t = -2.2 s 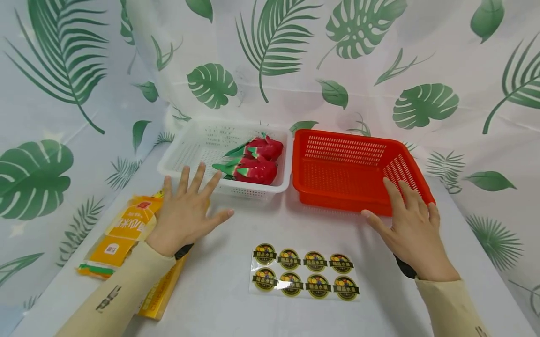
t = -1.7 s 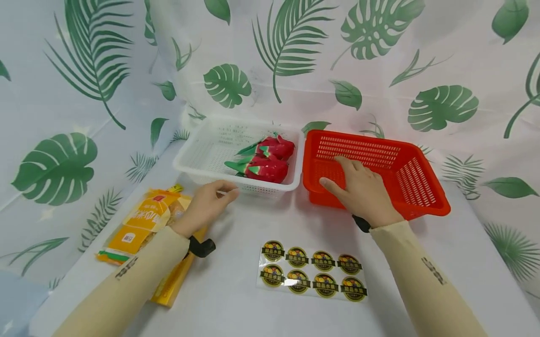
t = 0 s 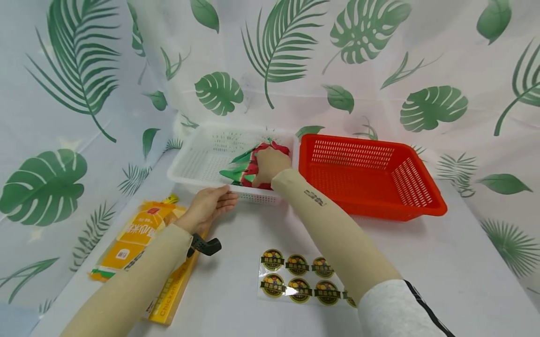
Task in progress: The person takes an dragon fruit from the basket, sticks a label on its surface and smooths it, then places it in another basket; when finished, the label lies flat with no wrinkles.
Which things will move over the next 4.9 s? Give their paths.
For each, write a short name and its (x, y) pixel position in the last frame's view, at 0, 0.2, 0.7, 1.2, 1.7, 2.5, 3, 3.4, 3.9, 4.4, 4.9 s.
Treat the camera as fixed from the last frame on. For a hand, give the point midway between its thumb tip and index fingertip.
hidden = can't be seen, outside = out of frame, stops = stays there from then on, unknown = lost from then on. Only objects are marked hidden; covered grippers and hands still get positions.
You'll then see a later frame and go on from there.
red and green dragon fruit: (256, 176) (255, 175) (257, 169) (271, 167) (304, 200) (324, 299) (324, 302) (324, 284) (325, 283) (333, 282) (333, 282)
clear sheet of labels: (310, 278) (310, 278) (310, 278) (310, 278) (310, 278) (310, 278) (310, 278) (310, 278) (310, 278) (310, 278) (315, 258)
left hand: (242, 190) (242, 190) (243, 191) (242, 192) (241, 191) (240, 191) (241, 191) (241, 190) (242, 192) (262, 235) (272, 246)
right hand: (265, 175) (265, 175) (267, 164) (285, 162) (318, 193) (336, 293) (337, 300) (338, 279) (338, 278) (348, 255) (315, 225)

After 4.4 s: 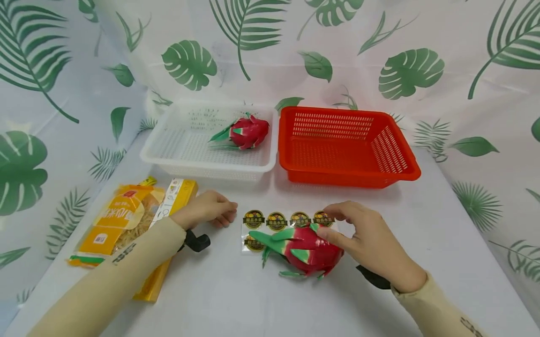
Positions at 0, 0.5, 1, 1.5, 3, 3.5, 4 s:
round black and gold label: (253, 219) (253, 219) (260, 203) (258, 198) (317, 224) (331, 236) (335, 236)
round black and gold label: (277, 221) (277, 221) (280, 211) (279, 207) hidden (277, 203) (277, 203)
clear sheet of labels: (288, 227) (287, 224) (286, 219) (284, 216) (294, 210) stops
left hand: (245, 210) (256, 220) (261, 207) (261, 201) (301, 217) (322, 244) (316, 240)
right hand: (326, 222) (294, 196) (277, 203) (277, 198) (328, 219) (339, 232) (340, 236)

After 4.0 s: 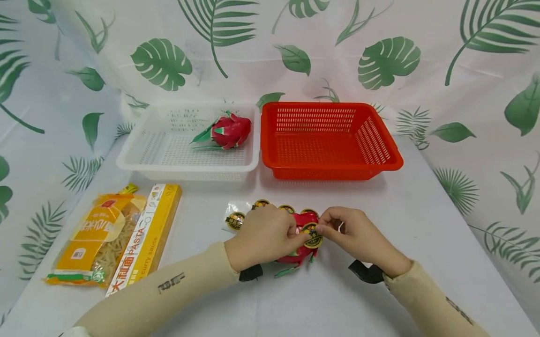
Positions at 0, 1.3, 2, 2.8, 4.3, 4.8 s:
left hand: (301, 238) (314, 226) (314, 222) (310, 221) (304, 234) (302, 234)
right hand: (326, 231) (330, 233) (328, 232) (325, 225) (347, 191) (355, 170)

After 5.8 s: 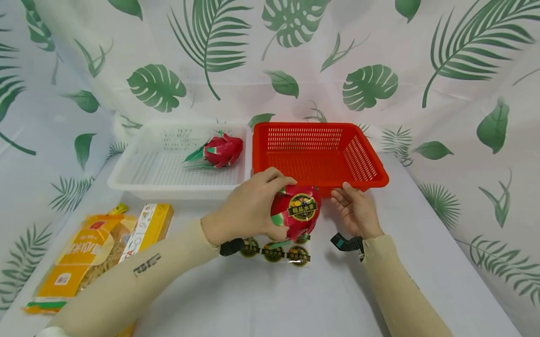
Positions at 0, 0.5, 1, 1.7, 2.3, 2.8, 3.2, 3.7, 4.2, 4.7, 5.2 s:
red and green dragon fruit: (292, 212) (298, 175) (304, 146) (307, 145) (306, 152) (307, 153) (306, 152) (298, 148) stops
round black and gold label: (302, 207) (309, 171) (314, 142) stops
left hand: (303, 208) (310, 171) (317, 140) (321, 144) (318, 144) (322, 141) (324, 136) (285, 169) (242, 193) (211, 189) (206, 188)
right hand: (351, 182) (350, 183) (350, 184) (351, 183) (351, 184) (351, 186) (351, 188) (362, 196) (348, 183) (299, 162) (256, 147)

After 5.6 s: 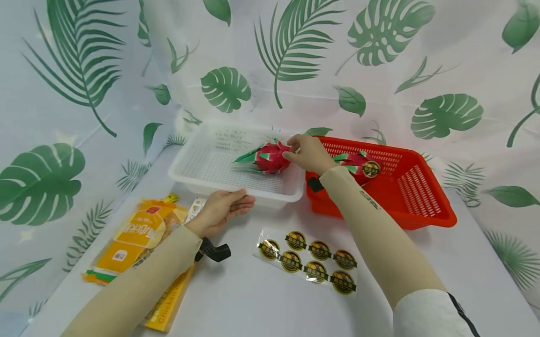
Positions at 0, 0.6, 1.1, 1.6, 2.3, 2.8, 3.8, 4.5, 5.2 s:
red and green dragon fruit: (271, 157) (268, 158) (266, 157) (263, 151) (276, 155) (300, 189) (317, 290) (322, 313) (325, 314)
right hand: (295, 150) (282, 156) (278, 154) (276, 149) (291, 151) (317, 188) (336, 289) (338, 313) (342, 298)

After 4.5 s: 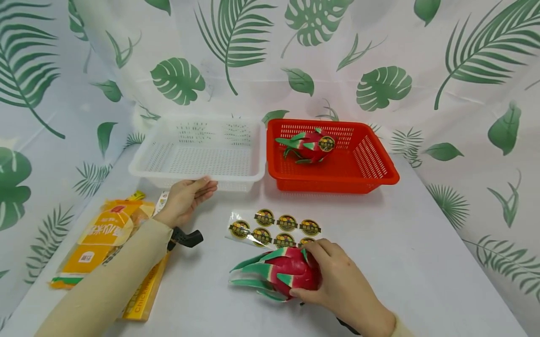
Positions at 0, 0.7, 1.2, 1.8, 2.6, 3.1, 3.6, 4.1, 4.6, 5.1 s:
round black and gold label: (264, 217) (264, 217) (264, 217) (264, 217) (269, 210) (275, 206) (280, 207) (288, 217) (303, 238) (312, 274)
clear sheet of labels: (274, 230) (274, 230) (274, 230) (276, 233) (278, 221) (277, 214) stops
left hand: (222, 179) (225, 182) (257, 210) (262, 216) (266, 205) (262, 200) (272, 199) (288, 216) (301, 240) (308, 275)
right hand: (303, 269) (305, 255) (311, 216) (289, 213) (281, 204) (289, 202) (293, 203) (301, 211) (318, 235) (325, 272)

